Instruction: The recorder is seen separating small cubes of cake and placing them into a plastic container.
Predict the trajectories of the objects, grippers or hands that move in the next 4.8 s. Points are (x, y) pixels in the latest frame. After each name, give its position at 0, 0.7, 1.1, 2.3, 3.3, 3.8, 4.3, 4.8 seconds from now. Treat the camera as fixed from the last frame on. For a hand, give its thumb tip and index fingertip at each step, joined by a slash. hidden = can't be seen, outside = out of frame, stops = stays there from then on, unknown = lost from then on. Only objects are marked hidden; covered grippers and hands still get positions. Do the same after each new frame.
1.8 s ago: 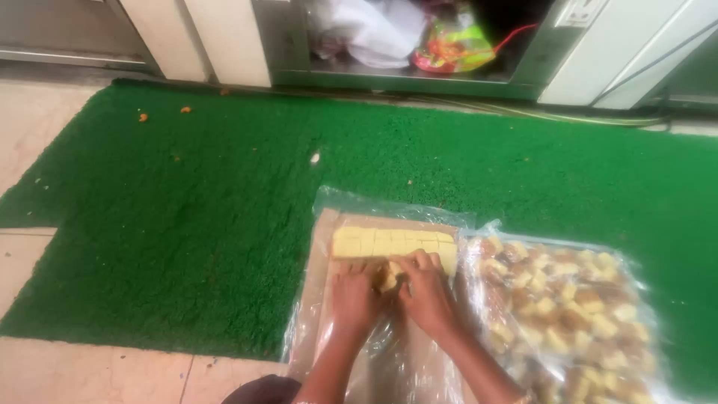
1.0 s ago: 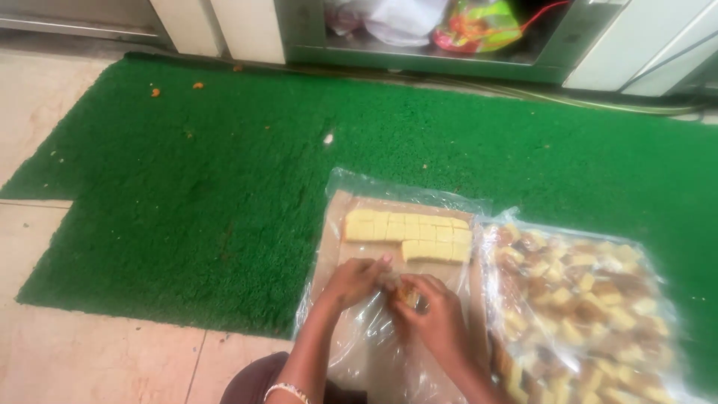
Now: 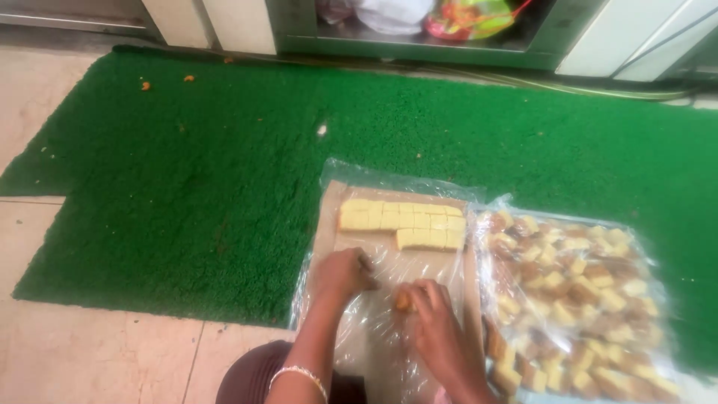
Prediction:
small yellow cake cube with brown crust: (404, 301) (408, 302) (414, 303) (415, 325) (416, 338) (417, 333) (421, 326) (418, 317)
right hand: (425, 323)/(401, 284) (401, 313)/(405, 286) (394, 321)/(407, 298) (401, 337)/(423, 280) (410, 349)/(408, 327) (402, 345)/(414, 303) (413, 341)/(418, 317) (406, 321)/(418, 298)

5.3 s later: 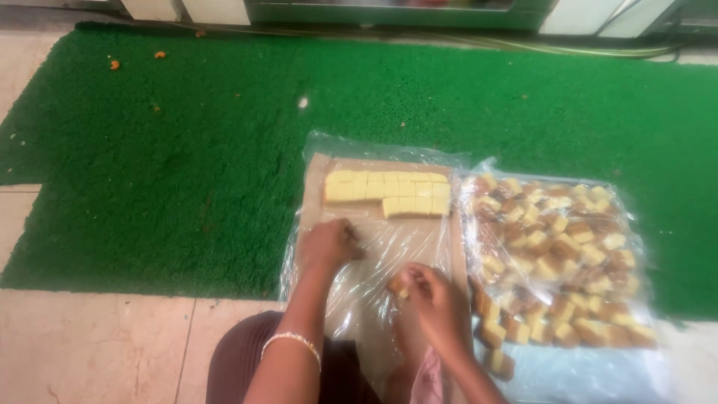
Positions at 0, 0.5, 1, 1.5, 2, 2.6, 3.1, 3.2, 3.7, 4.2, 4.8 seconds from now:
small yellow cake cube with brown crust: (399, 287) (404, 303) (402, 301) (395, 287) (400, 278) (409, 274) (452, 273) (487, 281) (558, 358) (558, 373) (547, 368)
left hand: (364, 258)/(353, 240) (364, 258)/(353, 240) (364, 258)/(353, 240) (361, 257)/(353, 241) (364, 257)/(353, 239) (364, 257)/(356, 239) (379, 233)/(361, 235) (387, 232)/(373, 237) (524, 381)/(531, 346) (526, 381)/(527, 353) (521, 388)/(528, 353)
right hand: (404, 277)/(408, 269) (389, 312)/(407, 290) (391, 312)/(392, 283) (387, 298)/(388, 273) (391, 291)/(399, 266) (384, 296)/(402, 258) (464, 268)/(450, 257) (499, 277)/(486, 265) (554, 376)/(558, 346) (553, 378)/(565, 362) (537, 381)/(552, 346)

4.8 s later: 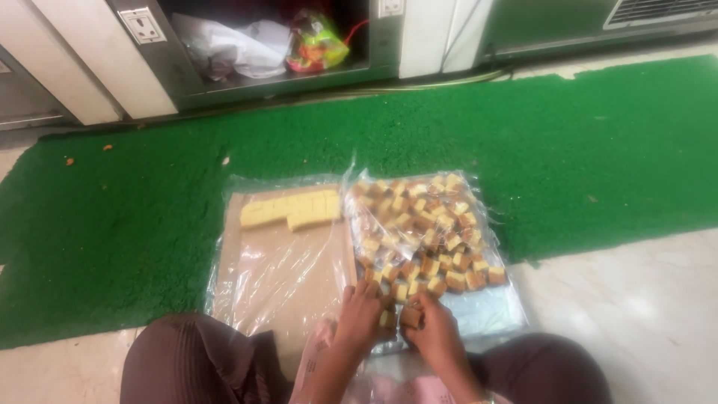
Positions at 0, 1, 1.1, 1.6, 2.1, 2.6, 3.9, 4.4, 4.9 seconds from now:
left hand: (390, 337)/(392, 308) (387, 334)/(389, 310) (387, 336)/(390, 311) (393, 330)/(392, 311) (395, 332)/(390, 308) (396, 336)/(393, 306) (389, 329)/(389, 306) (381, 319)/(390, 308) (333, 277)/(332, 262)
right hand: (405, 330)/(412, 299) (407, 327)/(417, 295) (411, 326)/(417, 298) (406, 323)/(413, 306) (405, 325)/(413, 296) (403, 328)/(410, 302) (412, 325)/(417, 297) (413, 329)/(416, 295) (410, 308)/(417, 289)

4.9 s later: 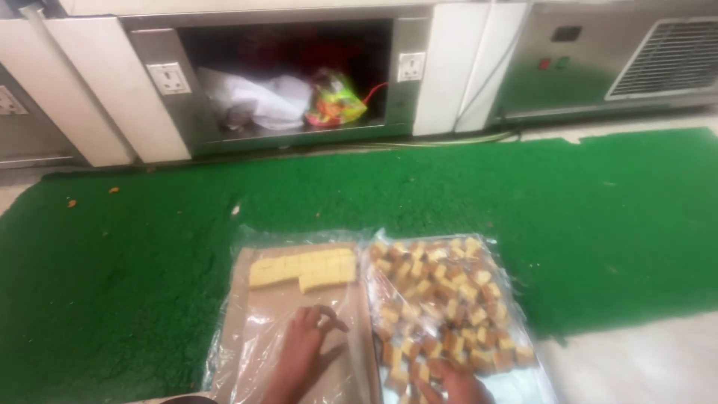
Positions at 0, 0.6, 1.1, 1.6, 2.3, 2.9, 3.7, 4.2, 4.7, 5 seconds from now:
small yellow cake cube with brown crust: (307, 284) (307, 284) (307, 284) (303, 283) (303, 286) (304, 288) (306, 292) (310, 295) (312, 309) (306, 309)
left hand: (343, 349)/(343, 331) (274, 312)/(272, 296) (291, 309)/(286, 283) (292, 311)/(287, 284) (291, 313)/(287, 286) (291, 316)/(286, 283) (295, 313)/(287, 278) (296, 312)/(294, 280) (297, 317)/(293, 292) (288, 319)/(287, 294)
right hand: (422, 383)/(429, 359) (315, 300)/(318, 291) (301, 290)/(294, 262) (301, 286)/(287, 271) (303, 287)/(289, 275) (305, 290)/(290, 278) (313, 287)/(288, 265) (317, 297)/(318, 287) (311, 315)/(317, 302) (298, 322)/(291, 287)

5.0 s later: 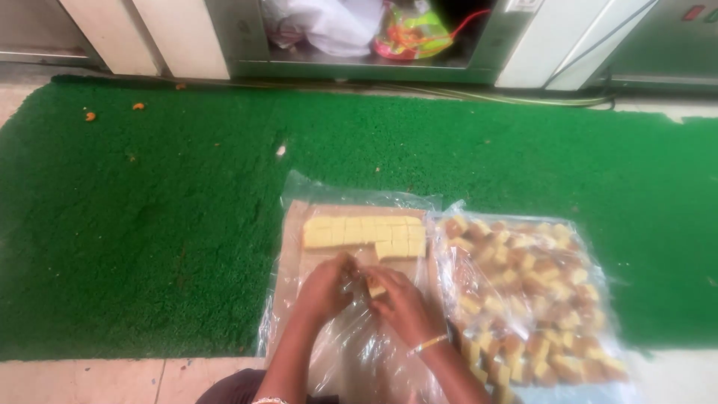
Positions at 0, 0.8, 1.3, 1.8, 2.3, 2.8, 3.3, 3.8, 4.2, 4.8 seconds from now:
small yellow cake cube with brown crust: (376, 287) (374, 299) (374, 302) (372, 303) (375, 305) (375, 313) (372, 317) (374, 322) (369, 325) (382, 331)
left hand: (352, 295)/(353, 268) (354, 298)/(350, 266) (353, 300)/(351, 269) (358, 297)/(352, 270) (349, 293)/(354, 268) (357, 302)/(358, 276) (334, 272)/(329, 248) (338, 272)/(331, 251) (337, 279)/(334, 256) (347, 281)/(350, 256)
right hand: (373, 306)/(368, 265) (367, 310)/(374, 288) (369, 310)/(368, 291) (369, 328)/(363, 283) (374, 325)/(378, 280) (365, 322)/(367, 304) (368, 327)/(372, 305) (367, 334)/(373, 305) (367, 342)/(367, 303) (379, 340)/(378, 313)

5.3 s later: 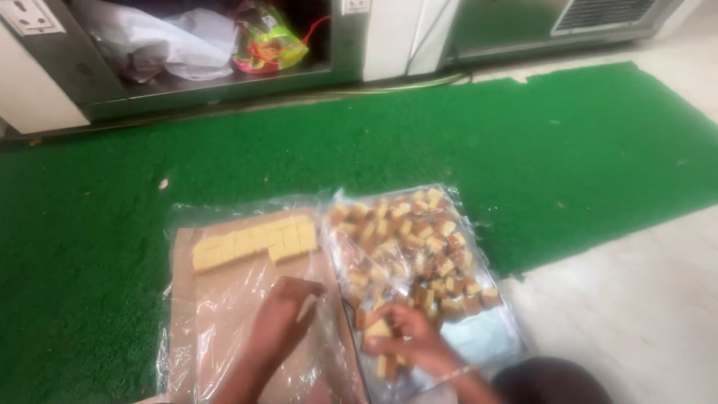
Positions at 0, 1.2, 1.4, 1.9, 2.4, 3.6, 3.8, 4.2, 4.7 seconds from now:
small yellow cake cube with brown crust: (377, 331) (432, 339) (431, 343) (435, 353) (435, 343) (430, 340) stops
left hand: (314, 304)/(320, 289) (421, 369)/(411, 335) (419, 356)/(413, 337) (414, 367)/(414, 338) (416, 366)/(410, 337) (413, 357)/(408, 340) (422, 373)/(405, 330) (385, 356)/(367, 321) (375, 349)/(361, 323)
right hand: (373, 340)/(369, 323) (436, 359)/(432, 332) (431, 356)/(435, 332) (428, 374)/(432, 315) (423, 351)/(444, 340) (430, 356)/(427, 328) (432, 359)/(426, 329) (427, 367)/(422, 332) (430, 360)/(433, 322)

